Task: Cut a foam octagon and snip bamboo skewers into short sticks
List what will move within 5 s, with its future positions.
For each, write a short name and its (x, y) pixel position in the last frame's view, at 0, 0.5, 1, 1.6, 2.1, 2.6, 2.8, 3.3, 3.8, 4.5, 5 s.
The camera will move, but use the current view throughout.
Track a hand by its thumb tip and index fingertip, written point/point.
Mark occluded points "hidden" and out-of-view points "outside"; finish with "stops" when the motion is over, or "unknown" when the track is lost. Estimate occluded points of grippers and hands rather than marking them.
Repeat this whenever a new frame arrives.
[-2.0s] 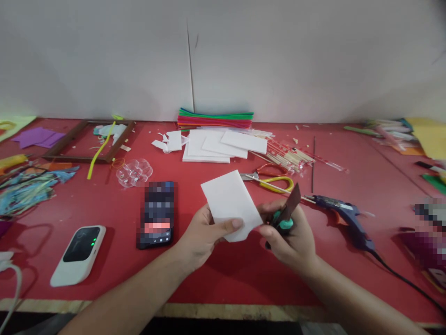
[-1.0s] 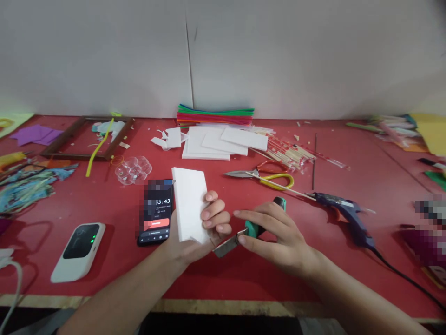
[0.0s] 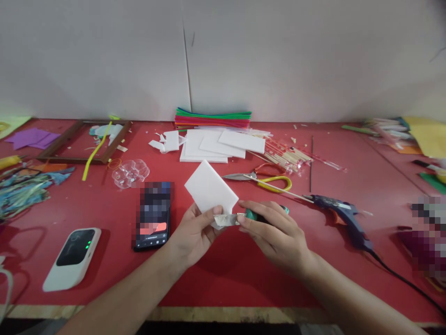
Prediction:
white foam piece: (211, 192) (209, 190) (214, 192) (210, 188) (216, 195) (235, 197) (237, 200) (233, 240) (236, 250) (235, 252) (235, 254)
green and black utility knife: (251, 216) (253, 214) (254, 216) (256, 211) (263, 218) (299, 224) (290, 200) (266, 218) stops
left hand: (223, 207)/(214, 204) (220, 206)/(212, 204) (226, 212)/(218, 202) (218, 204)/(215, 203) (217, 210)/(209, 214) (218, 219)/(219, 187) (217, 208)/(223, 194) (244, 229)/(235, 221) (243, 232)/(241, 227) stops
right hand: (249, 224)/(239, 221) (252, 221)/(240, 219) (252, 223)/(241, 220) (254, 219)/(245, 216) (260, 227)/(253, 230) (287, 228)/(279, 208) (268, 204)/(269, 191) (242, 234)/(246, 223) (243, 231)/(252, 237) (245, 229)/(257, 240) (245, 227)/(259, 241)

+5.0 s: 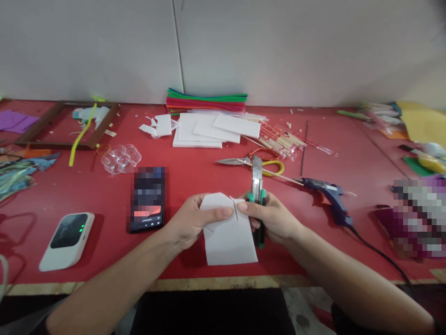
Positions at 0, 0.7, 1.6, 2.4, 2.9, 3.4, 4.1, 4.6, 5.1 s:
white foam piece: (228, 231) (232, 232) (235, 225) (234, 213) (232, 214) (226, 217) (224, 211) (217, 200) (204, 186)
green and black utility knife: (257, 198) (256, 199) (252, 194) (266, 188) (260, 189) (256, 190) (260, 189) (249, 156) (191, 124)
notched white foam offcut: hidden hidden hidden hidden hidden hidden (251, 219) (232, 160) (159, 127)
left hand: (236, 210)/(237, 207) (236, 215)/(233, 211) (233, 203)/(231, 198) (231, 201)/(223, 197) (237, 210)/(232, 203) (236, 212)/(234, 205) (229, 206)/(225, 202) (221, 193)/(216, 190) (209, 180)/(204, 176)
right hand: (238, 206)/(251, 219) (241, 208)/(241, 216) (245, 196)/(236, 202) (242, 200)/(252, 187) (236, 206)/(248, 194) (238, 208)/(245, 195) (248, 198)/(249, 190) (230, 149)/(238, 145) (163, 103)/(168, 110)

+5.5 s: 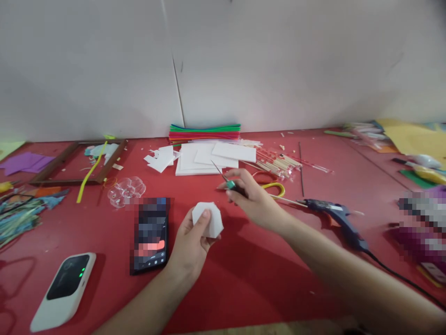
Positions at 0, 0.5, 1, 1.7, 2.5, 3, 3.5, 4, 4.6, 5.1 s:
white foam piece: (208, 220) (218, 229) (217, 234) (221, 243) (209, 219) (212, 222) (214, 227) (210, 213) (209, 211) (210, 226)
green and black utility knife: (231, 185) (240, 224) (242, 226) (245, 226) (241, 219) (242, 221) (241, 222) (276, 202) (278, 210) (244, 231)
left hand: (210, 210)/(207, 208) (222, 223)/(217, 217) (222, 227)/(215, 211) (227, 236)/(219, 218) (208, 211)/(200, 202) (212, 213)/(202, 204) (210, 215)/(199, 216) (209, 218)/(200, 197) (209, 215)/(198, 197) (217, 221)/(206, 204)
right hand: (229, 192)/(225, 179) (245, 234)/(234, 233) (248, 233)/(238, 237) (249, 235)/(239, 238) (247, 232)/(232, 221) (247, 233)/(230, 226) (246, 233)/(236, 224) (264, 206)/(265, 181) (260, 209)/(259, 204) (244, 240)/(234, 239)

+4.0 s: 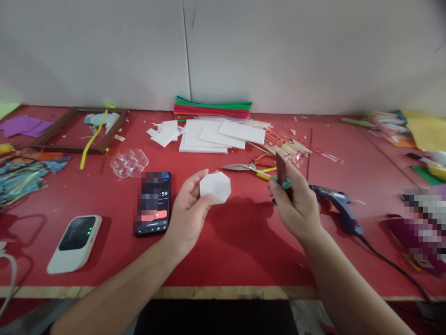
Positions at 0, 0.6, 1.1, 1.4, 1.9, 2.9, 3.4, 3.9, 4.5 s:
white foam piece: (215, 188) (215, 186) (216, 199) (218, 202) (219, 204) (217, 202) (219, 205) (219, 207) (220, 210)
green and black utility knife: (285, 182) (285, 190) (249, 207) (251, 208) (252, 210) (253, 209) (252, 210) (253, 211) (255, 208)
left hand: (215, 192)/(206, 172) (215, 189)/(204, 172) (223, 195)/(212, 179) (225, 197)/(217, 182) (226, 199)/(218, 183) (223, 199)/(217, 183) (226, 201)/(219, 185) (225, 203)/(219, 186) (229, 209)/(224, 191)
right hand: (271, 186)/(276, 160) (267, 188)/(266, 184) (247, 215)/(239, 213) (249, 217)/(242, 214) (248, 220)/(241, 218) (250, 218)/(243, 216) (249, 220)/(243, 218) (249, 220)/(244, 219) (252, 218)/(246, 216)

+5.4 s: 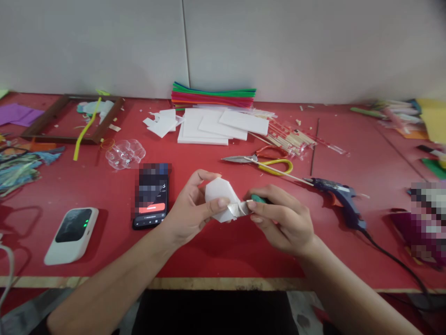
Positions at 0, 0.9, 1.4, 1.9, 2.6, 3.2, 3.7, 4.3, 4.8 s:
white foam piece: (222, 200) (220, 199) (221, 199) (221, 201) (222, 203) (218, 202) (221, 204) (226, 209) (222, 200)
green and black utility knife: (257, 202) (258, 202) (257, 204) (255, 206) (257, 205) (257, 202) (259, 203) (259, 203) (264, 192)
left hand: (231, 200)/(215, 181) (230, 201)/(218, 181) (228, 198)/(215, 180) (228, 200)/(217, 182) (228, 203)/(219, 183) (227, 204)/(218, 183) (229, 209)/(219, 187) (233, 213)/(222, 191) (232, 201)/(221, 183)
right hand: (255, 213)/(248, 210) (255, 214)/(247, 210) (254, 216)/(246, 213) (252, 218)/(246, 216) (253, 217)/(247, 212) (254, 215)/(248, 211) (255, 216)/(248, 213) (255, 216)/(249, 211) (256, 198)/(251, 188)

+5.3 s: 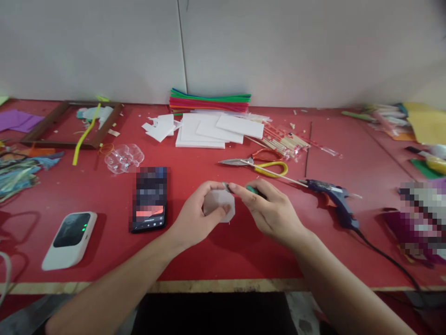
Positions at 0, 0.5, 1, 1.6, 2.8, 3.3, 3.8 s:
green and black utility knife: (252, 191) (260, 206) (273, 190) (292, 202) hidden hidden hidden
left hand: (230, 204)/(224, 191) (234, 214)/(236, 198) (225, 209)/(229, 192) (224, 206)/(226, 189) (220, 209)/(206, 179) (216, 207)/(202, 167) (221, 205)/(209, 173)
right hand: (250, 198)/(229, 185) (249, 200)/(240, 192) (256, 188)/(259, 182) (242, 186)/(239, 188) (215, 204)/(216, 201) (201, 193)/(202, 185) (210, 178)/(214, 177)

